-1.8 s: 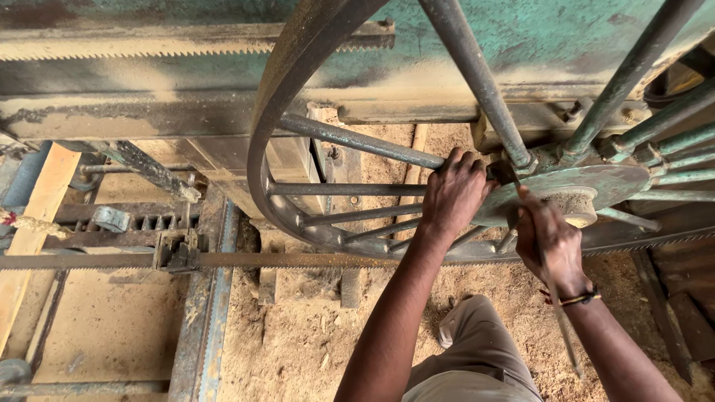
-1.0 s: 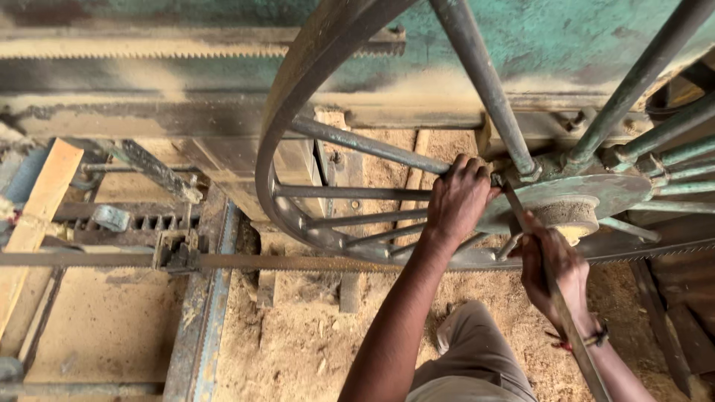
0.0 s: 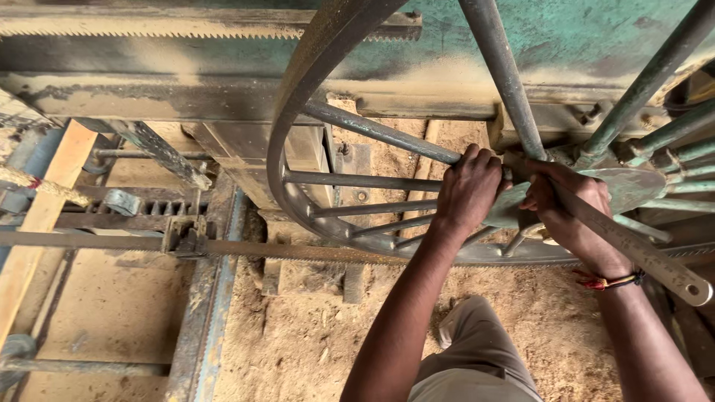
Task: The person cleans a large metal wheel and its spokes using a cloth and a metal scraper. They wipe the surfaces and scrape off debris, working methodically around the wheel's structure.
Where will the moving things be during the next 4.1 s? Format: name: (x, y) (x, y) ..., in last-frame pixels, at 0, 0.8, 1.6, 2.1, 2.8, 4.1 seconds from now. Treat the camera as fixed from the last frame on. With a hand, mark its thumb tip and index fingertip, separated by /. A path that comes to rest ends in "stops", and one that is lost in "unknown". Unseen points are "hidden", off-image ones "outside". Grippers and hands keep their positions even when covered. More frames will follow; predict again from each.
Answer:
long steel ruler used as a scraper: (604, 227) (608, 273) (594, 286) (607, 274) (637, 240) (581, 275)
left hand: (500, 185)/(490, 169) (503, 188)/(489, 167) (496, 184)/(493, 158) (491, 179)/(491, 153) (487, 193)/(501, 167) (490, 214)/(484, 193)
right hand: (542, 177)/(531, 162) (562, 211)/(559, 196) (517, 190)/(512, 179) (504, 208)/(500, 207) (540, 196)/(543, 195) (515, 204)/(522, 203)

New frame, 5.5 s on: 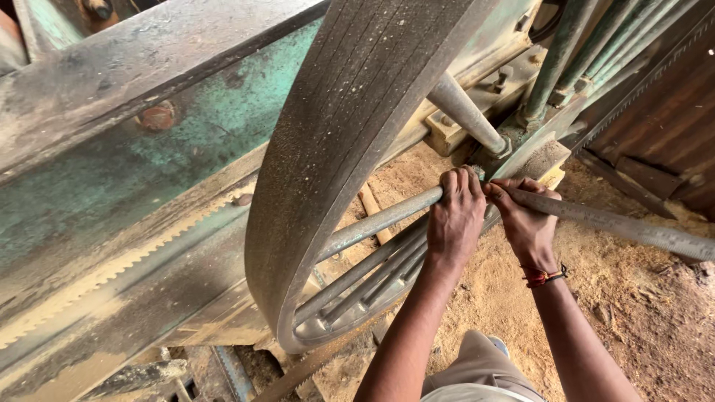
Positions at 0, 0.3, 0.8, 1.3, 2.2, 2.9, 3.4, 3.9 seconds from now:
long steel ruler used as a scraper: (606, 221) (592, 206) (604, 221) (610, 227) (607, 218) (677, 195) (637, 205) (616, 247)
left hand: (476, 200)/(461, 174) (480, 202)/(464, 178) (476, 204)/(460, 180) (475, 208)/(466, 175) (473, 213)/(460, 187) (473, 200)/(465, 173) (471, 199)/(464, 167) (461, 217)/(434, 188)
right hand: (491, 187)/(494, 180) (496, 182)/(500, 179) (497, 186)/(501, 181) (497, 189)/(499, 184) (499, 191)/(502, 186) (615, 173)/(614, 168) (515, 174)/(513, 169) (501, 195)/(504, 195)

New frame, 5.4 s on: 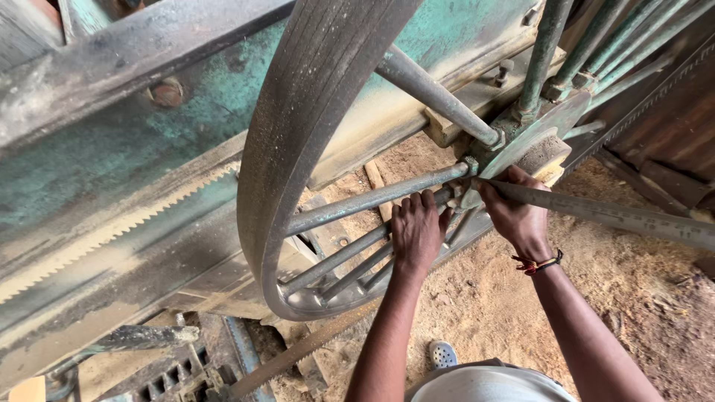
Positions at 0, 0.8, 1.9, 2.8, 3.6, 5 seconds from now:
long steel ruler used as a scraper: (595, 212) (596, 221) (586, 240) (580, 260) (513, 292) (440, 291)
left hand: (449, 209)/(425, 204) (453, 211)/(426, 197) (455, 201)/(428, 185) (464, 201)/(432, 183) (500, 235)/(477, 246) (448, 191)/(441, 197)
right hand: (485, 184)/(489, 186) (480, 182)/(486, 187) (479, 190)/(481, 196) (478, 197)/(480, 201) (467, 204)/(482, 191) (458, 203)/(453, 208)

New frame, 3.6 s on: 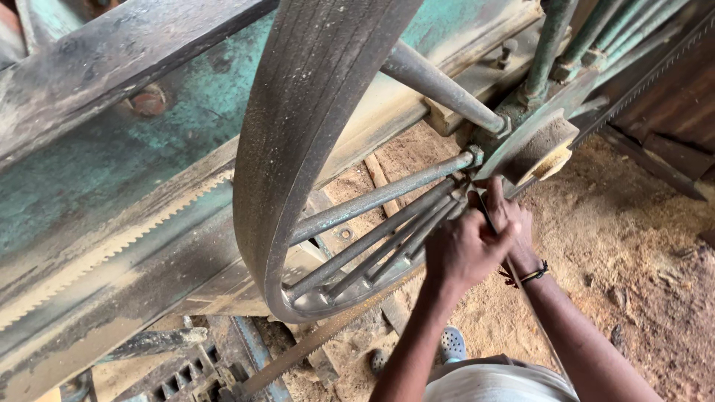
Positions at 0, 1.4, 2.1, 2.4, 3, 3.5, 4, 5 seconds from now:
long steel ruler used as a scraper: (523, 290) (447, 290) (448, 287) (460, 294) (463, 295) (464, 288) (544, 281) (477, 227)
left hand: (509, 232)/(485, 244) (453, 187)/(445, 193) (454, 188)/(445, 193) (459, 185)/(447, 193) (459, 186)/(447, 189) (457, 186)/(446, 193) (464, 186)/(445, 175) (450, 182)/(452, 188)
right hand: (473, 200)/(488, 186) (464, 199)/(459, 204) (472, 189)/(467, 201) (468, 205)/(459, 206) (471, 195)/(466, 202) (469, 195)/(467, 201) (489, 206)/(483, 217) (494, 272)/(484, 278)

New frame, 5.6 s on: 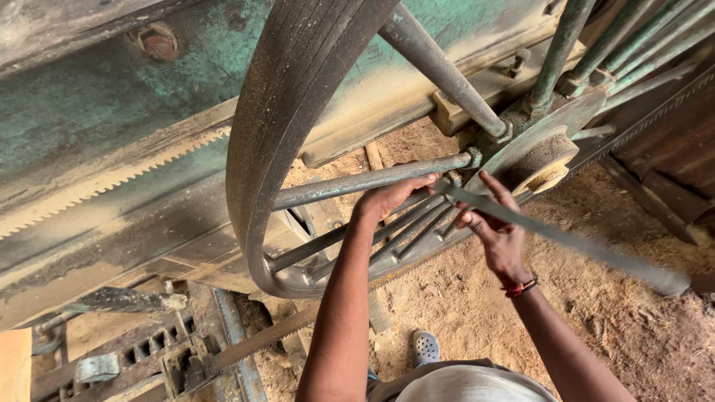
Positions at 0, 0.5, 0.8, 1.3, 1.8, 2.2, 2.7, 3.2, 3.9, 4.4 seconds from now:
long steel ruler used as a scraper: (559, 236) (583, 251) (583, 244) (584, 240) (579, 245) (582, 242) (570, 227) (573, 224) (572, 221) (581, 215)
left hand: (435, 177)/(431, 192) (466, 218)/(434, 185) (477, 200)/(446, 169) (473, 203)/(441, 180) (473, 202)/(443, 174) (474, 200)/(445, 175) (465, 198)/(445, 182) (466, 199)/(437, 189) (460, 198)/(440, 190) (458, 194)/(431, 194)
right hand: (467, 215)/(474, 186) (499, 195)/(493, 196) (494, 192)/(489, 192) (490, 191)/(487, 195) (488, 192)/(486, 196) (490, 189)/(486, 193) (481, 176)/(482, 190) (487, 178)/(483, 186) (485, 174)/(480, 184) (498, 173)/(491, 176)

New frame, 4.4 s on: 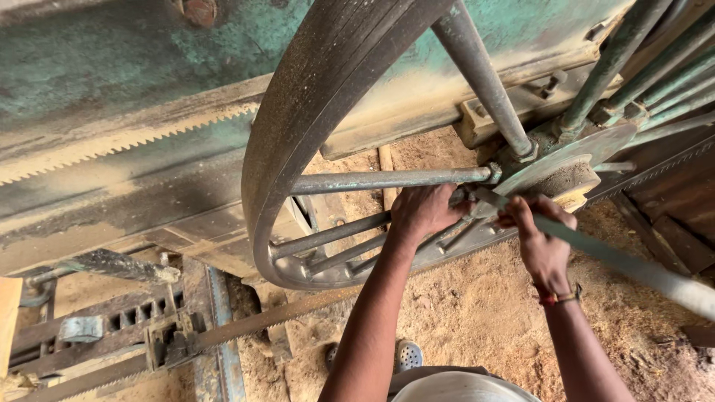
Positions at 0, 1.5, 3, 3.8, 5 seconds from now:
long steel ruler used as a scraper: (598, 250) (569, 274) (588, 260) (584, 246) (547, 286)
left hand: (470, 210)/(442, 206) (474, 207)/(448, 203) (459, 207)/(451, 194) (455, 220)/(449, 192) (474, 183)/(465, 188)
right hand: (517, 195)/(509, 197) (511, 204)/(506, 208) (487, 206)/(481, 201) (492, 201)/(492, 203) (498, 202)/(501, 201)

